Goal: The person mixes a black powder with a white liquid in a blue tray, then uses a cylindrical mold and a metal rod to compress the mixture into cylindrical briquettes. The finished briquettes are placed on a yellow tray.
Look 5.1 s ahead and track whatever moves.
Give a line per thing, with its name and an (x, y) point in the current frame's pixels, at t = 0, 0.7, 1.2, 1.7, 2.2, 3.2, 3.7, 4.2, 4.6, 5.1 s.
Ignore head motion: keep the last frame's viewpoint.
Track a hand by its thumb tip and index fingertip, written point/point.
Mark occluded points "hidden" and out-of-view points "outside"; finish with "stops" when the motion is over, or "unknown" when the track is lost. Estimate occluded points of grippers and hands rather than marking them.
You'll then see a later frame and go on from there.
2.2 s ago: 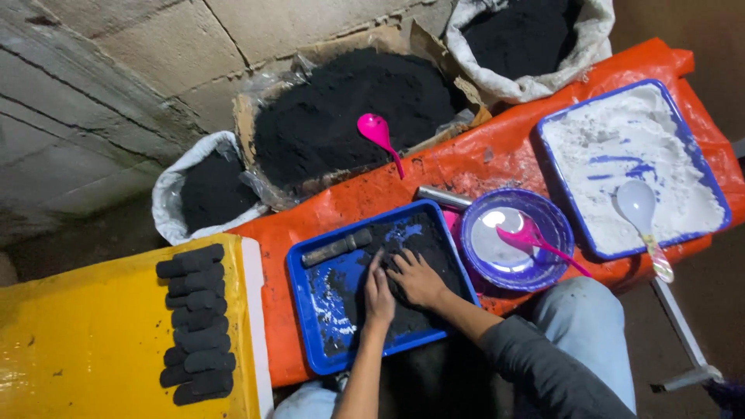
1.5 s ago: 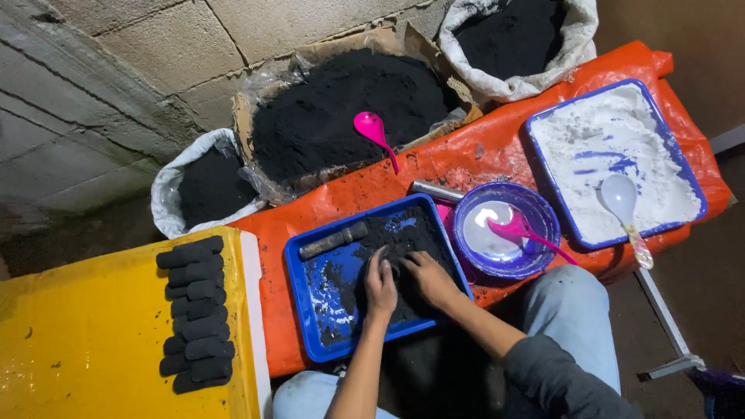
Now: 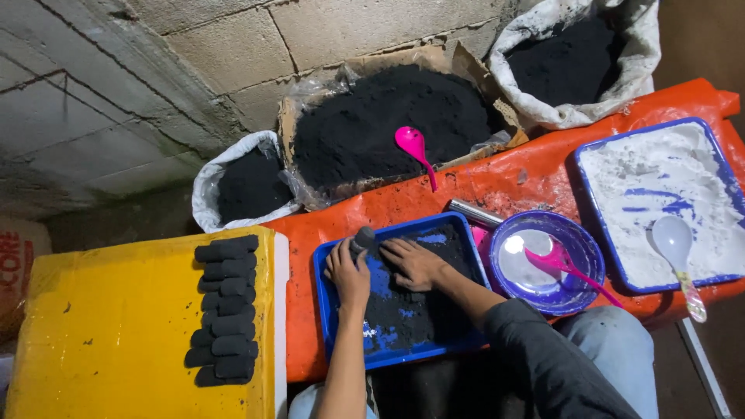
dirty gray metal rod: (361, 242) (363, 242) (361, 245) (371, 256) (359, 255) stops
black powder mixture: (413, 297) (419, 305) (429, 289) (442, 280) (427, 293) (430, 297) (435, 296) (427, 292) (425, 288) (436, 289)
left hand: (364, 253)/(352, 239) (363, 252)/(355, 238) (357, 260)/(352, 242) (365, 269)/(362, 252) (396, 276)/(395, 259) (413, 272)/(421, 259) (436, 288)/(421, 263) (435, 332)/(417, 261) (428, 333)/(415, 262) (453, 320)/(417, 259)
right hand: (396, 278)/(380, 252) (409, 295)/(388, 278) (367, 319)/(354, 304) (385, 307)/(380, 278) (430, 253)/(431, 232) (428, 296)/(418, 268) (424, 311)/(416, 269) (439, 334)/(425, 256) (420, 321)/(431, 248) (419, 245)/(443, 218)

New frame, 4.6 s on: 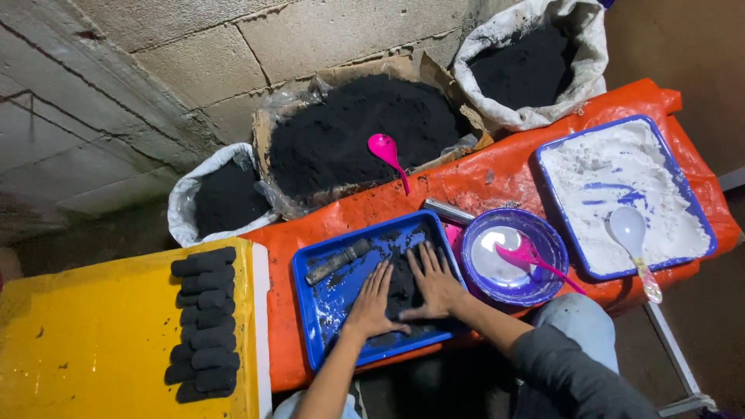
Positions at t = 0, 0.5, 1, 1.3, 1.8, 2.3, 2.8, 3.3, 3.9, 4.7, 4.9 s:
black powder mixture: (403, 290) (414, 290) (407, 285) (405, 286) (406, 287) (415, 290) (419, 294) (419, 293) (416, 300) (420, 297) (417, 312)
left hand: (409, 334)/(393, 266) (432, 319)/(394, 263) (397, 286)/(391, 262) (385, 277)/(390, 259) (398, 279)/(396, 264) (398, 286)/(398, 271) (404, 281)/(396, 271) (399, 283)/(394, 273) (390, 290)/(390, 278) (388, 285)/(388, 278) (407, 284)/(407, 276)
right hand: (399, 322)/(407, 251) (395, 249)/(418, 221) (411, 269)/(425, 246) (407, 279)/(412, 255) (408, 280)/(406, 259) (407, 311)/(402, 292) (407, 318)/(405, 295) (412, 308)/(406, 292) (422, 289)/(421, 286) (421, 288)/(417, 279) (456, 265)/(456, 253)

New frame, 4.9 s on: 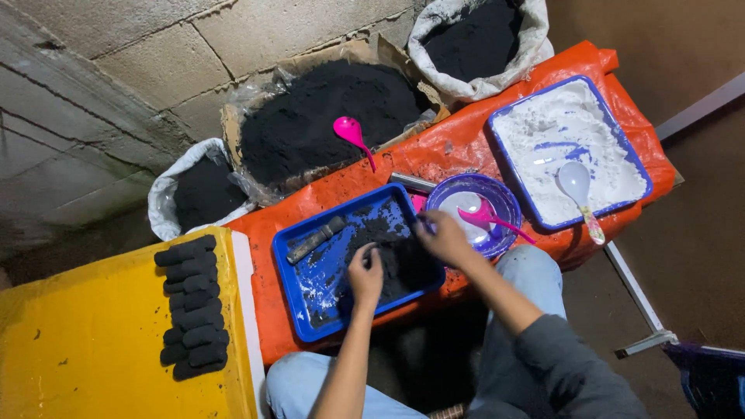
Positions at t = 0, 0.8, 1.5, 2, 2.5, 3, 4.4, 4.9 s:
purple plastic bowl: (474, 215) (473, 217) (464, 216) (378, 215) (343, 219) (337, 220) (346, 223) (347, 222)
pink plastic spoon: (488, 216) (488, 219) (481, 211) (399, 204) (366, 204) (362, 204) (372, 207) (373, 207)
left hand: (374, 250)/(374, 244) (448, 239)/(439, 236) (436, 241)/(423, 235) (355, 243)/(343, 237) (320, 251)/(308, 247) (314, 253)/(303, 251) (321, 257)/(310, 253) (322, 258)/(311, 254)
right hand: (416, 228)/(416, 218) (500, 219)/(509, 224) (494, 214)/(503, 218) (410, 207)/(422, 210) (376, 207)/(387, 208) (372, 209)/(381, 210) (382, 215)/(388, 213) (386, 213)/(393, 213)

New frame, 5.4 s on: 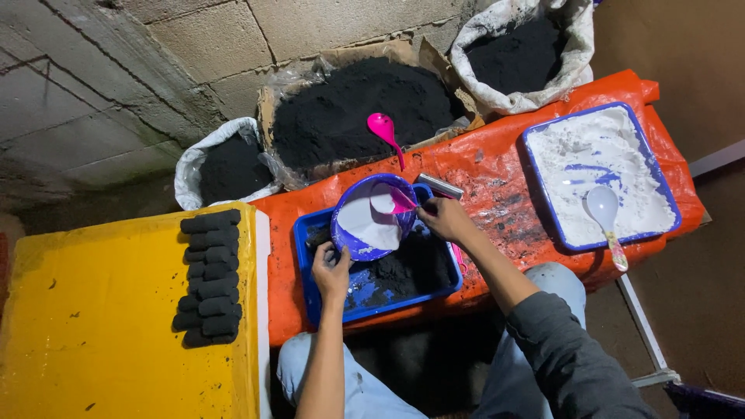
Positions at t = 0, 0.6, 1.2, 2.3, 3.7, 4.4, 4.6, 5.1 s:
pink plastic spoon: (402, 204) (400, 203) (390, 230) (382, 214) (394, 216) (382, 230) (374, 231) (356, 219)
right hand: (415, 213)/(421, 214) (413, 216)/(415, 209) (411, 245)/(412, 237) (399, 227)/(404, 219) (408, 230)/(415, 221) (396, 241)/(398, 233) (388, 242)/(389, 233) (371, 230)/(373, 220)

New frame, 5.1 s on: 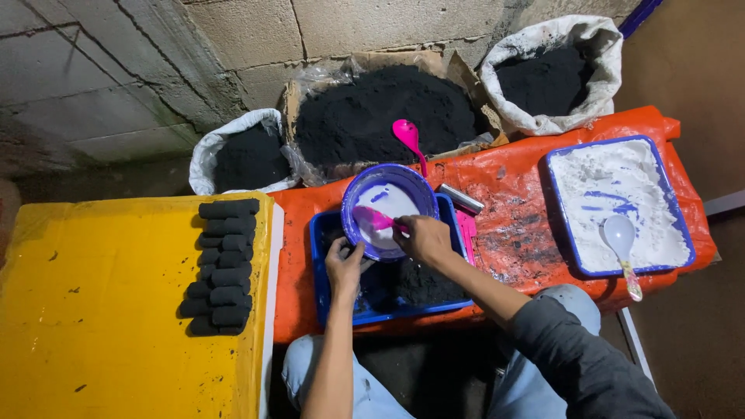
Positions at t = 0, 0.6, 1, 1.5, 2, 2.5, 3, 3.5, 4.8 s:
pink plastic spoon: (380, 221) (418, 209) (422, 226) (404, 238) (385, 224) (386, 210) (409, 192) (423, 209) (391, 220)
right hand: (394, 233)/(396, 224) (437, 225)/(442, 223) (435, 239)/(439, 231) (415, 251)/(418, 245) (390, 233)/(396, 231) (395, 218)/(401, 216) (421, 208)/(424, 205) (444, 221)/(449, 220) (395, 227)/(401, 227)

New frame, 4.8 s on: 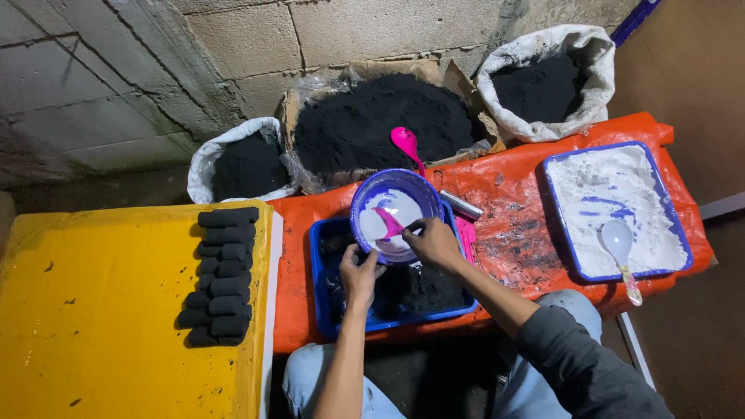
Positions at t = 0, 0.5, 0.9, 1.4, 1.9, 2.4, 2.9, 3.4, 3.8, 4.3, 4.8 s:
pink plastic spoon: (392, 226) (408, 203) (421, 207) (428, 228) (422, 246) (400, 236) (408, 206) (418, 219) (406, 236) (402, 255) (415, 199)
right hand: (396, 233)/(402, 234) (421, 222)/(425, 212) (448, 223)/(444, 216) (451, 241)/(456, 240) (442, 258)/(446, 253) (406, 245)/(406, 240) (421, 221)/(420, 214) (443, 242)/(433, 222) (432, 258)/(421, 237) (426, 272)/(414, 251) (442, 218)/(431, 198)

